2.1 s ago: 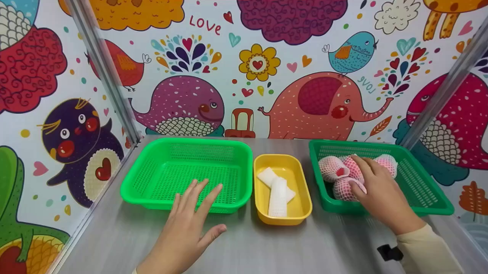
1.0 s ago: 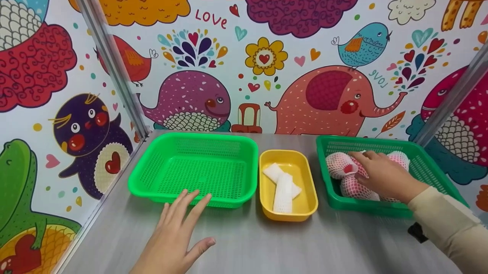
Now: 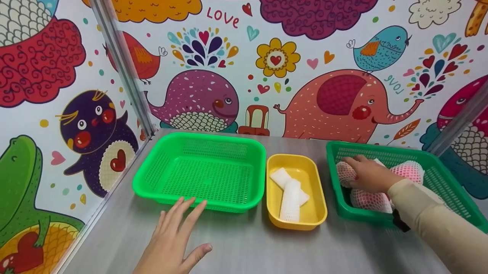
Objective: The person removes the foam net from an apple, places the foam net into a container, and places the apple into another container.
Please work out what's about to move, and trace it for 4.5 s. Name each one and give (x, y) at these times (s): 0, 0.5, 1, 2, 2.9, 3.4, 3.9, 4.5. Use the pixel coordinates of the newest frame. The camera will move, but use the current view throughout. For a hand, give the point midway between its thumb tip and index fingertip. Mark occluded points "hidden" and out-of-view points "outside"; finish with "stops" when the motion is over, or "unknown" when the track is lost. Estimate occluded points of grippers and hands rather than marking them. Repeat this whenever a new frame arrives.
red-yellow apple: (347, 173) (346, 174) (349, 171) (370, 193) (300, 272) stops
white foam net: (345, 173) (345, 174) (349, 171) (372, 193) (299, 272) (301, 273) (305, 272) (307, 272)
left hand: (210, 226) (201, 226) (206, 227) (243, 236) (270, 265) (278, 262) (289, 265) (297, 271)
right hand: (343, 178) (340, 179) (348, 179) (369, 200) outside outside (309, 273) (309, 272)

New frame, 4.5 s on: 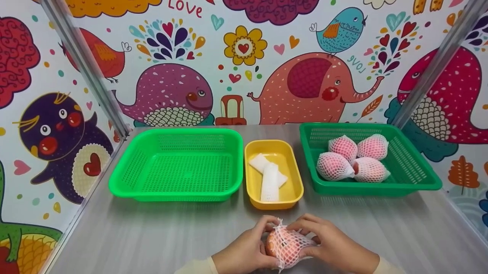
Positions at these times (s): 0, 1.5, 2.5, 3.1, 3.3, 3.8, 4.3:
red-yellow apple: (283, 245) (263, 243) (205, 200) (157, 154) (158, 161) (154, 176) (149, 176)
white foam net: (289, 245) (305, 200) (272, 169) (270, 170) (271, 171) (273, 172) (274, 173)
left hand: (279, 246) (265, 244) (207, 199) (160, 152) (162, 158) (160, 170) (175, 169)
right hand: (290, 245) (319, 199) (275, 191) (270, 199) (272, 201) (280, 202) (304, 177)

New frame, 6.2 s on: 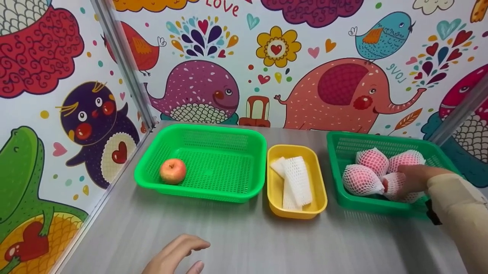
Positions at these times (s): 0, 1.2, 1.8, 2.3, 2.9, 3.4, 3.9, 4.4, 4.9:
red-yellow apple: (400, 186) (365, 214) (323, 250) (325, 250) (325, 252) (327, 254) (326, 252) (316, 246) (301, 240)
white foam net: (401, 186) (367, 213) (323, 250) (325, 250) (325, 252) (326, 253) (325, 252) (316, 245) (303, 239)
left hand: (208, 255) (215, 252) (226, 252) (248, 246) (306, 262) (314, 251) (316, 257) (313, 251) (294, 243)
right hand: (396, 185) (360, 216) (319, 259) (322, 256) (325, 251) (332, 256) (329, 254) (320, 248) (314, 242)

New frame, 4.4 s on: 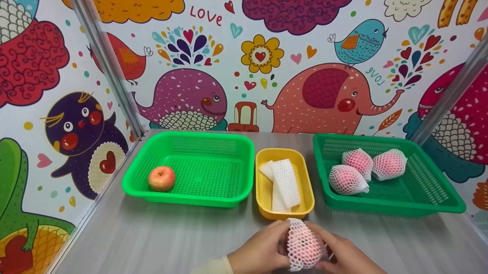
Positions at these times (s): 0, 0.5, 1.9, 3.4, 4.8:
red-yellow apple: (303, 246) (288, 240) (263, 243) (232, 247) (192, 177)
white foam net: (303, 245) (291, 240) (298, 237) (272, 189) (272, 196)
left hand: (300, 251) (281, 244) (261, 244) (228, 248) (193, 173)
right hand: (308, 247) (302, 242) (321, 234) (270, 208) (278, 211)

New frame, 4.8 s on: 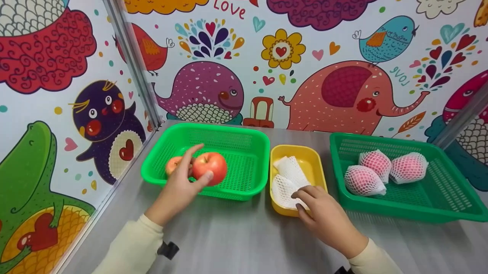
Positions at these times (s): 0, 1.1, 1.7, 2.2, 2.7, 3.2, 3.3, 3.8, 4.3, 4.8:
deep red apple: (363, 180) (363, 180) (363, 180) (363, 180) (362, 180) (362, 179) (362, 179) (362, 179) (364, 163) (354, 175)
white foam net: (364, 181) (364, 181) (364, 181) (364, 181) (363, 181) (363, 181) (362, 181) (362, 181) (365, 165) (354, 177)
left hand: (211, 165) (206, 178) (207, 168) (212, 183) (204, 207) (201, 210) (200, 211) (201, 212) (214, 214) (253, 216)
right hand: (293, 208) (312, 215) (326, 205) (354, 176) (356, 176) (352, 179) (352, 179) (352, 174) (360, 163) (354, 169)

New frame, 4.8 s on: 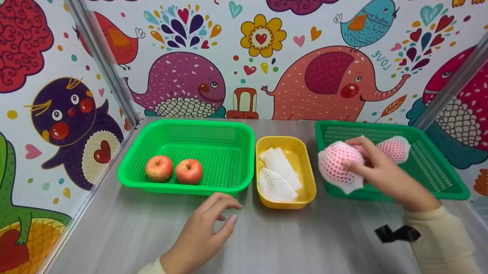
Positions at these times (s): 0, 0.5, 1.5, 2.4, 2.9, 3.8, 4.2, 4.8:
deep red apple: (340, 164) (310, 198) (281, 225) (272, 231) (270, 227) (271, 231) (268, 230) (266, 233)
white foam net: (341, 167) (312, 200) (284, 227) (275, 231) (274, 229) (280, 228) (286, 222) (309, 153)
left hand: (240, 215) (289, 185) (283, 220) (277, 233) (277, 235) (277, 235) (275, 231) (275, 235)
right hand: (340, 158) (309, 182) (285, 222) (285, 223) (277, 233) (288, 220) (301, 211) (322, 179)

